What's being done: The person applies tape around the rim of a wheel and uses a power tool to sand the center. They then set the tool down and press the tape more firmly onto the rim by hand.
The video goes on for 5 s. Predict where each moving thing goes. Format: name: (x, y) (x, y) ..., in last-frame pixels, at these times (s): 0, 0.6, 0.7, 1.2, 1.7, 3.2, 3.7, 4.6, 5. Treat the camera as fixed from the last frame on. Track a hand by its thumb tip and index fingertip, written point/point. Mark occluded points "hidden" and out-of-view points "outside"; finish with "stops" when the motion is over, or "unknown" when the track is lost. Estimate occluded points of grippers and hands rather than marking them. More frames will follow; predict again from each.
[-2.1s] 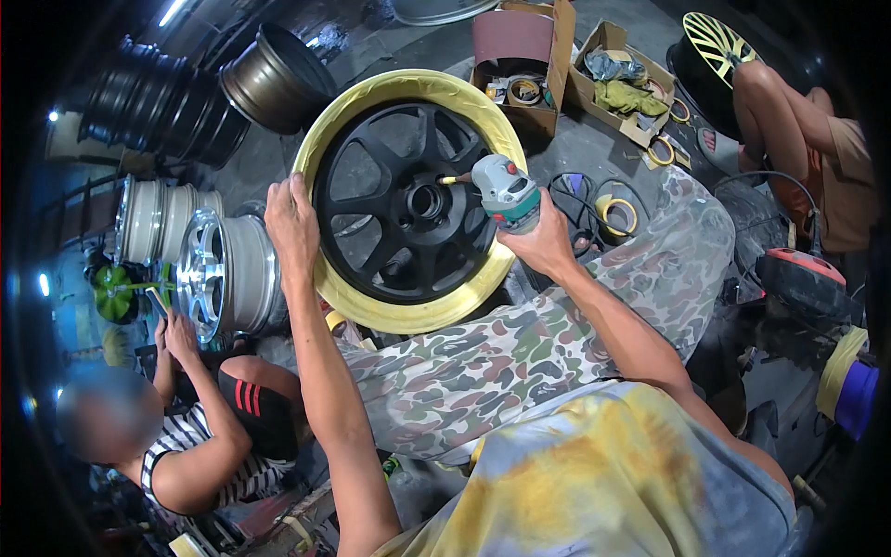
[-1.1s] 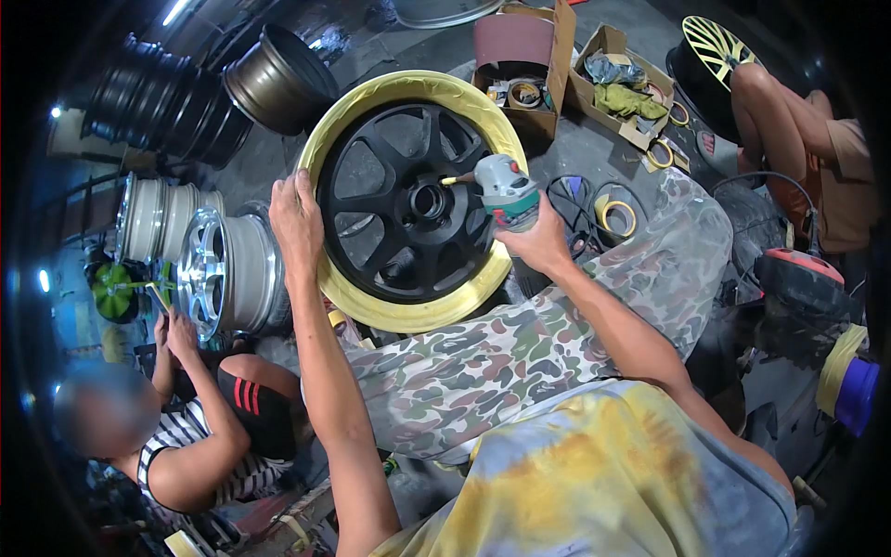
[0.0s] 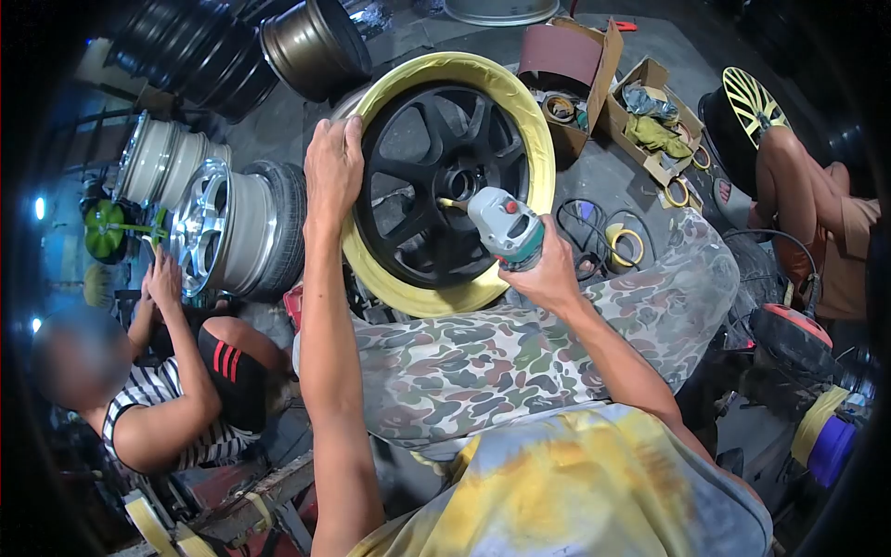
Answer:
grey and teal angle grinder: (508, 231) (503, 228) (508, 229) (513, 234) (509, 237) (510, 233) (512, 233) (512, 227) (545, 209)
left hand: (356, 117)/(353, 124) (359, 118)/(358, 121) (355, 119)/(355, 122) (349, 119)/(348, 124) (351, 119)/(347, 129) (351, 122)/(348, 129) (352, 121)/(348, 129) (357, 121)/(352, 129) (343, 130)/(339, 139)
right hand: (502, 262)/(530, 222) (495, 263)/(525, 220) (499, 263)/(529, 222) (502, 265)/(530, 226) (500, 269)/(529, 226) (503, 268)/(528, 224) (503, 266)/(530, 224) (501, 261)/(529, 220) (527, 244)/(553, 203)

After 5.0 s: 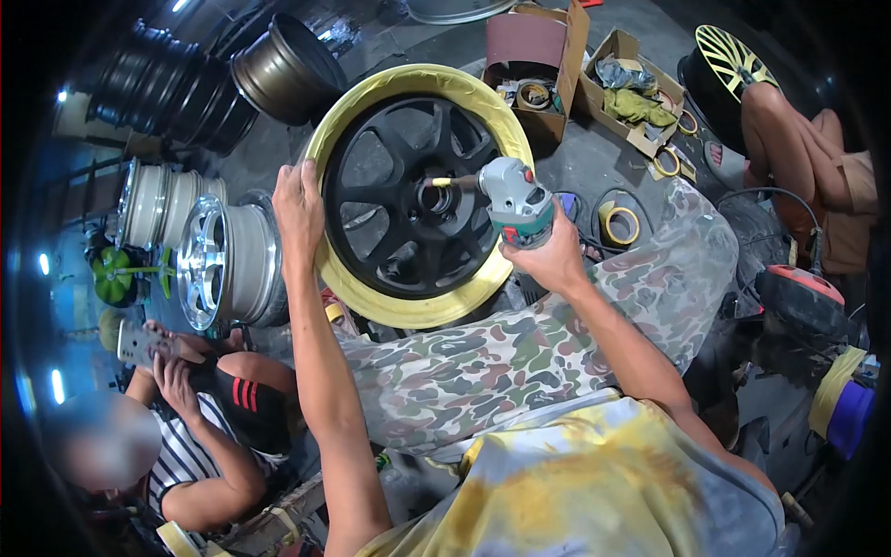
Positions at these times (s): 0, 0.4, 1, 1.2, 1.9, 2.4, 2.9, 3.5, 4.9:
grey and teal angle grinder: (519, 203) (495, 197) (508, 199) (506, 198) (506, 197) (508, 197) (508, 198) (517, 196) (487, 191)
right hand: (505, 242)/(528, 196) (489, 233)/(517, 190) (498, 233)/(526, 194) (496, 234)/(523, 195) (495, 232)/(521, 192) (497, 232)/(524, 192) (496, 232)/(525, 191) (502, 233)/(527, 191) (476, 225)/(505, 187)

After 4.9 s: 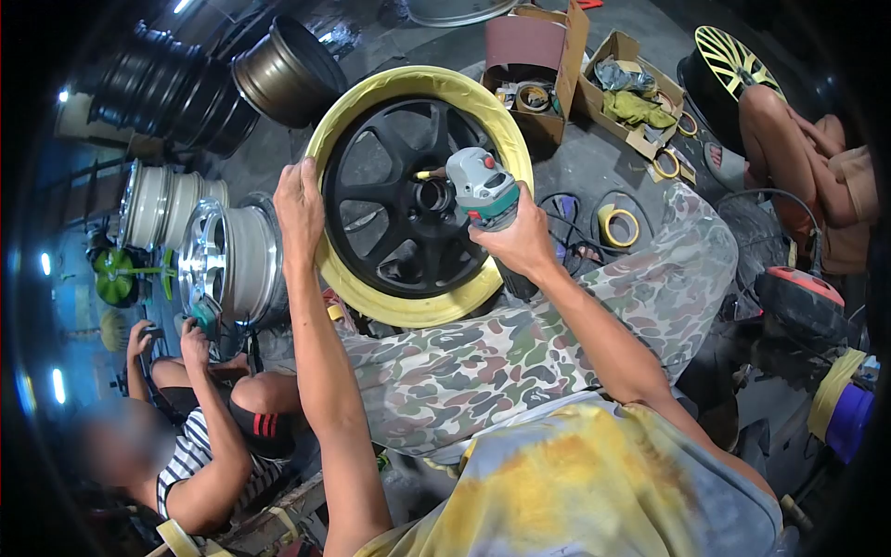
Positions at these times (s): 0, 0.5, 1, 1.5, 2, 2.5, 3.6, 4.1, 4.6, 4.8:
black wheel with yellow-taped rim: (423, 195) (421, 197) (422, 197) (427, 198) (413, 194) (392, 195) (407, 211) stops
grey and teal angle grinder: (484, 189) (485, 191) (486, 192) (466, 192) (512, 189) (521, 194) (464, 206) stops
left hand: (308, 157)/(312, 165) (307, 158)/(310, 168) (307, 158)/(313, 167) (314, 159)/(318, 167) (296, 156)/(300, 162) (276, 166)/(277, 179) (295, 180)/(289, 208) stops
right hand: (474, 223)/(503, 186) (473, 225)/(503, 186) (473, 225)/(503, 186) (464, 227)/(493, 181) (491, 221)/(518, 184) (510, 225)/(537, 185) (460, 240)/(484, 190) stops

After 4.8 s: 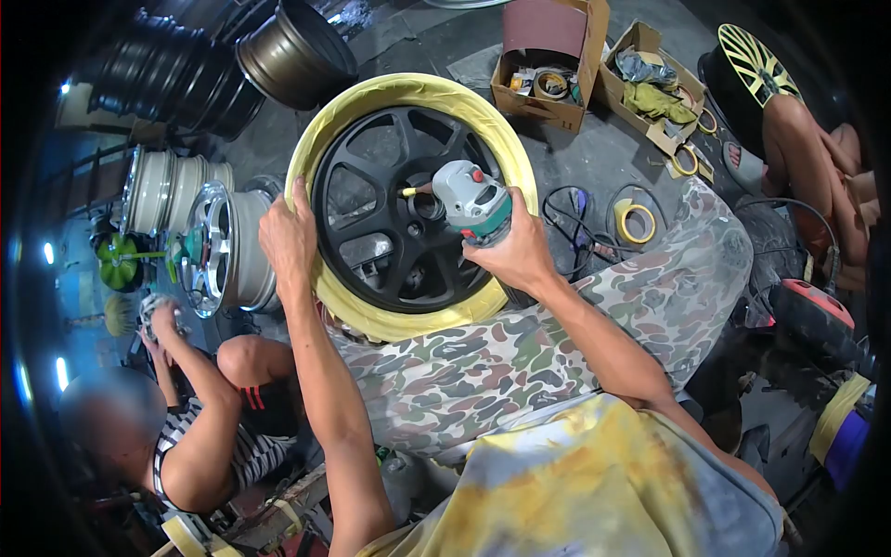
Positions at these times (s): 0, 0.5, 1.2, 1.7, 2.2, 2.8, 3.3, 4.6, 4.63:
black wheel with yellow-taped rim: (415, 206) (417, 206) (404, 204) (405, 200) (401, 198) stops
grey and teal angle grinder: (475, 203) (480, 198) (518, 203) (518, 206) (521, 205) (528, 205) (530, 206) (532, 215) (532, 215)
left hand: (299, 175)/(293, 201) (303, 176)/(295, 205) (294, 169)/(285, 197) (298, 152)/(287, 176) (310, 126)/(299, 149) stops
right hand: (469, 240)/(498, 187) (471, 234)/(499, 185) (506, 239)/(539, 190) (505, 242)/(533, 199) (505, 240)/(535, 196) (509, 240)/(537, 199) (509, 240)/(536, 197) (510, 242)/(533, 204) (510, 243)/(532, 205)

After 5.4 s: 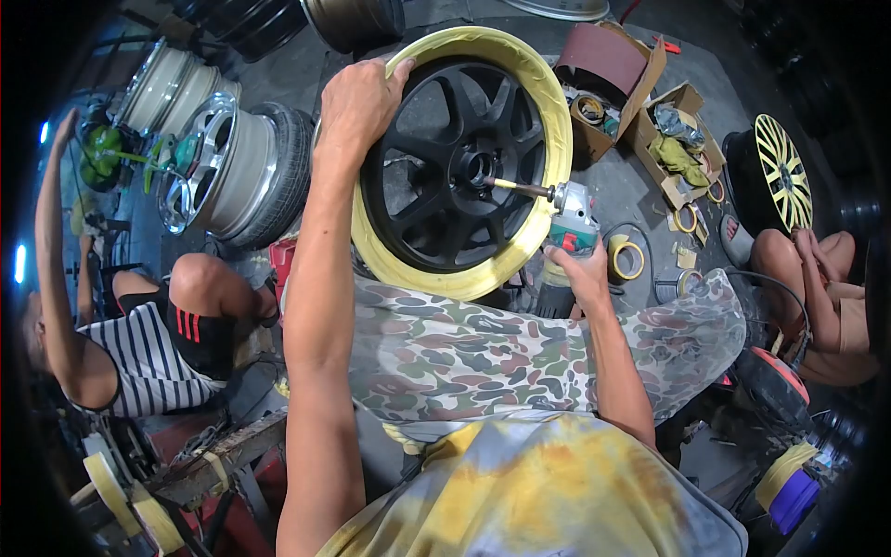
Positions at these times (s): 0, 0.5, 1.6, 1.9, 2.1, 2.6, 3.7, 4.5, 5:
black wheel with yellow-taped rim: (466, 167) (466, 166) (468, 173) (467, 174) (467, 179) (466, 179) (486, 157) (507, 127) (497, 141)
grey and teal angle grinder: (569, 229) (566, 230) (569, 205) (568, 211) (572, 204) (572, 204) (592, 217) (635, 218) (632, 210)

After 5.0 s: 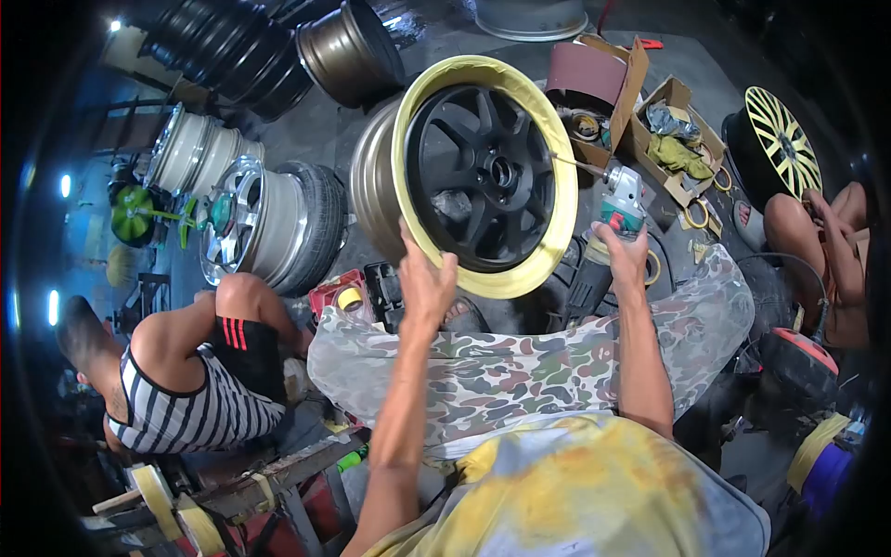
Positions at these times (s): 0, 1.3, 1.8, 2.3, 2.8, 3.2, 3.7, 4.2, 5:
black wheel with yellow-taped rim: (477, 175) (472, 186) (472, 187) (474, 188) (473, 188) (473, 185) (476, 182) (485, 184) (499, 176)
grey and teal angle grinder: (620, 214) (582, 211) (585, 210) (585, 208) (585, 213) (584, 235) (578, 239) (583, 209) (623, 231)
left hand: (446, 249)/(413, 214) (412, 147)/(402, 134) (412, 147)/(405, 130) (414, 147)/(405, 130) (413, 147)/(405, 132) (412, 148)/(404, 130) (412, 144)/(403, 129) (423, 144)/(409, 133) (448, 250)/(405, 205)
right hand: (596, 222)/(616, 207) (565, 239)/(592, 207) (566, 235)/(594, 209) (567, 236)/(597, 207) (565, 240)/(593, 211) (562, 249)/(579, 230) (557, 251)/(567, 238) (563, 233)/(593, 209) (605, 232)/(618, 223)

